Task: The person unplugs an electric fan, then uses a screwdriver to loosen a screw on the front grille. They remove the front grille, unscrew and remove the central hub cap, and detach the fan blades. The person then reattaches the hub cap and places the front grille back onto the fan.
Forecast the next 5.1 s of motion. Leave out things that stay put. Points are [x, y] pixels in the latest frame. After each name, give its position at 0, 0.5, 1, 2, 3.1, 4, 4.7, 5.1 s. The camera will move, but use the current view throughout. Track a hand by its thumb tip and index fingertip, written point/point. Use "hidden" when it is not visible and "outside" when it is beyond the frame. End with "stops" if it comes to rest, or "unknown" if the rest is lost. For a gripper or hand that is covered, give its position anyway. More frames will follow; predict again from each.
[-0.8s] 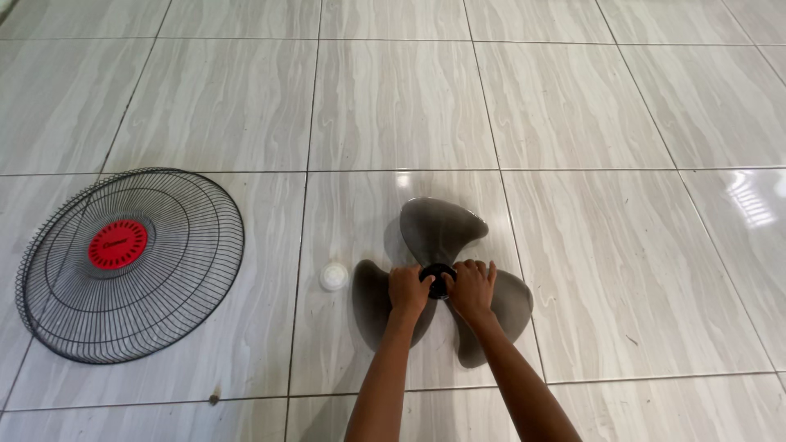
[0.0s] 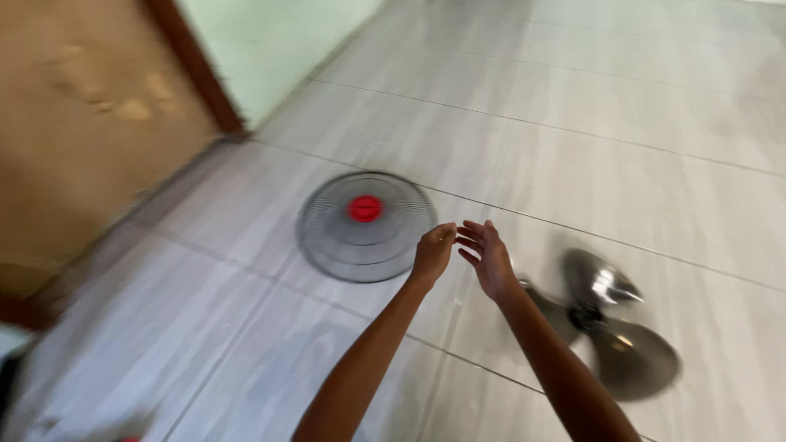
left hand: [453, 229]/[456, 227] [46, 360]/[75, 338] outside outside unknown
right hand: [491, 222]/[465, 223] [75, 331]/[56, 349] outside outside unknown

